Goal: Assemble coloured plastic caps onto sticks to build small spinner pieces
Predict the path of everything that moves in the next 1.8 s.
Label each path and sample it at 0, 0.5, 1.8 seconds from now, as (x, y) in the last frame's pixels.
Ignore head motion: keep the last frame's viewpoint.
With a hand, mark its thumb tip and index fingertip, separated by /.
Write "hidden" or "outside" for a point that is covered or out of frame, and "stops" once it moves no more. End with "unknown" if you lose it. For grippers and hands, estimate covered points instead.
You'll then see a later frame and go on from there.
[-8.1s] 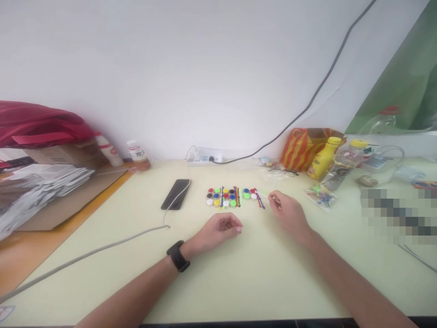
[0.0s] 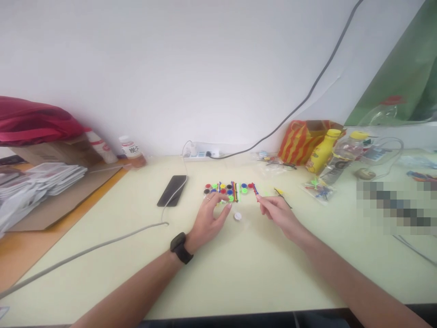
right hand: (258, 196)/(266, 215) (268, 198)/(264, 194) (267, 193)/(264, 195)

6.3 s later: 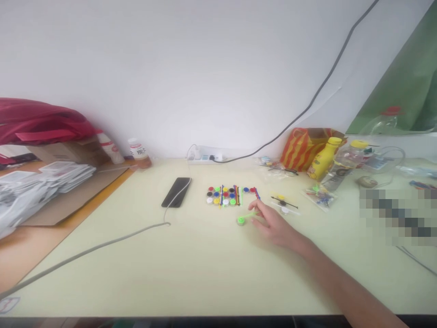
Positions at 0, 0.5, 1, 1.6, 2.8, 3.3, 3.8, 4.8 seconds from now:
green plastic cap: (241, 220) (241, 220) (241, 220) (241, 220) (239, 222) (237, 226) (233, 236) (239, 206)
green plastic stick: (249, 216) (253, 212) (246, 216) (241, 216) (239, 220) (236, 225) (236, 218) (236, 204)
right hand: (253, 220)/(250, 215) (254, 213)/(256, 219) (245, 217)/(244, 221) (247, 217)/(247, 214) (248, 221)/(243, 214) (254, 205)/(263, 222) (236, 246)/(229, 237) (246, 219)/(244, 204)

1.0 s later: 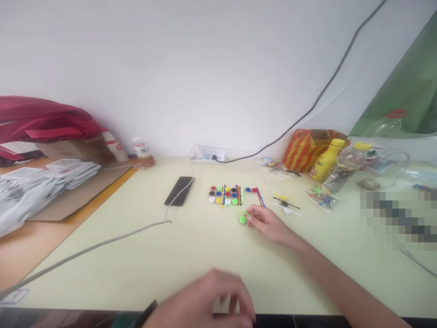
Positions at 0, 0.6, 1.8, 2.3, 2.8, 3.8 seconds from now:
green plastic cap: (243, 220) (242, 219) (241, 221) (239, 225) (235, 235) (241, 205)
green plastic stick: (247, 215) (242, 215) (241, 220) (238, 224) (238, 217) (238, 203)
left hand: outside (245, 222)/(245, 215) (248, 226)/(247, 217) (232, 213)/(238, 205) (233, 204)/(239, 206) (239, 206)/(239, 202)
right hand: (247, 217)/(246, 220) (249, 217)/(249, 213) (249, 221)/(245, 213) (256, 205)/(265, 221) (237, 245)/(231, 236) (248, 218)/(245, 204)

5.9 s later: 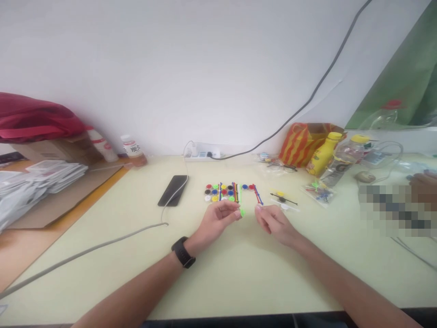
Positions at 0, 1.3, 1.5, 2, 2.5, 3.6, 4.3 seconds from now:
green plastic cap: (242, 213) (243, 214) (243, 214) (242, 213) (242, 212) (260, 197) (280, 188)
green plastic stick: (242, 213) (243, 215) (244, 216) (240, 220) (243, 219) (260, 198) (282, 189)
right hand: (256, 207)/(267, 231) (256, 209)/(267, 225) (248, 215)/(254, 218) (252, 210)/(252, 191) (246, 217)/(250, 218) (261, 198)/(259, 196) (282, 188)/(280, 188)

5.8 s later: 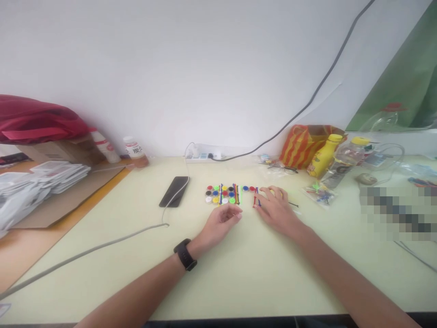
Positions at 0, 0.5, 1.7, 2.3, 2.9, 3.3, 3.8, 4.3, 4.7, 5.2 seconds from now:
red plastic cap: (252, 189) (252, 189) (252, 189) (250, 194) (239, 223) (237, 222) (239, 220) (238, 222) (238, 219) (238, 217)
red plastic stick: (255, 200) (247, 213) (259, 190) (257, 195) (248, 221) (242, 216) (235, 219) (243, 218) (240, 219) (239, 217)
left hand: (244, 216)/(243, 215) (243, 216)/(242, 214) (241, 213)/(239, 213) (240, 213)/(239, 214) (242, 229)/(242, 227) (246, 228)/(241, 223) (246, 229)/(244, 223) (244, 219)/(245, 223) (245, 225)/(243, 224) (243, 222)/(239, 222)
right hand: (259, 205)/(255, 199) (254, 211)/(252, 214) (269, 200)/(258, 195) (269, 202)/(260, 202) (262, 219)/(262, 230) (251, 231)/(251, 230) (247, 222)/(244, 215) (248, 221)/(240, 221) (247, 221)/(243, 226) (245, 217)/(245, 221)

